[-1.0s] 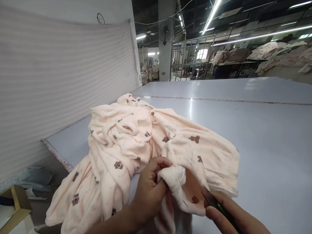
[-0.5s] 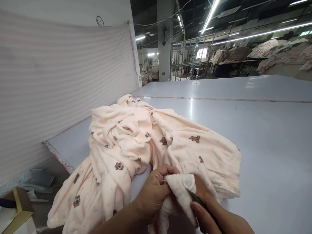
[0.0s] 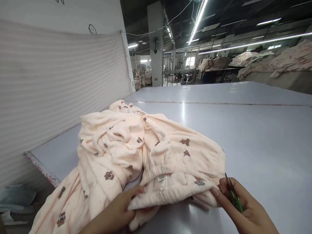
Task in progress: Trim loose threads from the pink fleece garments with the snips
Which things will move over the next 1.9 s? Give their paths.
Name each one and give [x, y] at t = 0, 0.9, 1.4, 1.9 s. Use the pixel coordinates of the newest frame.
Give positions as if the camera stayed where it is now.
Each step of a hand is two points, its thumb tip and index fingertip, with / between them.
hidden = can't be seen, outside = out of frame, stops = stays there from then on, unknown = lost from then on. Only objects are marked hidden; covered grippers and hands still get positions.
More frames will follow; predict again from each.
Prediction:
green-handled thread snips: [233, 194] [185, 183] [203, 192] [211, 173]
pink fleece bear-print garment: [175, 170] [165, 157] [130, 148] [94, 139]
pink fleece bear-print garment: [202, 148] [202, 148] [202, 148] [175, 164]
left hand: [131, 210]/[145, 194] [160, 156]/[153, 170] unknown
right hand: [215, 184]/[227, 200] [177, 183]/[175, 184] [202, 181]/[196, 191] [199, 167]/[195, 164]

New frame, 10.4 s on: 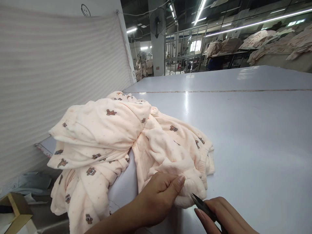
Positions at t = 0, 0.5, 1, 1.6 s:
green-handled thread snips: hidden hidden [233, 197] [215, 175]
pink fleece bear-print garment: [168, 162] [168, 162] [169, 157] [178, 144]
left hand: [184, 176]/[180, 201] [186, 180]/[178, 202] [171, 184]/[188, 188] [194, 175]/[189, 160]

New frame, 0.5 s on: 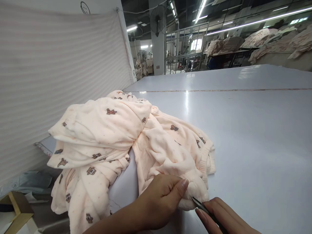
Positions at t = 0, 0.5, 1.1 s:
green-handled thread snips: hidden [235, 198] [217, 176]
pink fleece bear-print garment: [169, 162] [170, 158] [179, 144]
left hand: [187, 181]/[180, 203] [172, 185]/[189, 189] [195, 176]/[190, 160]

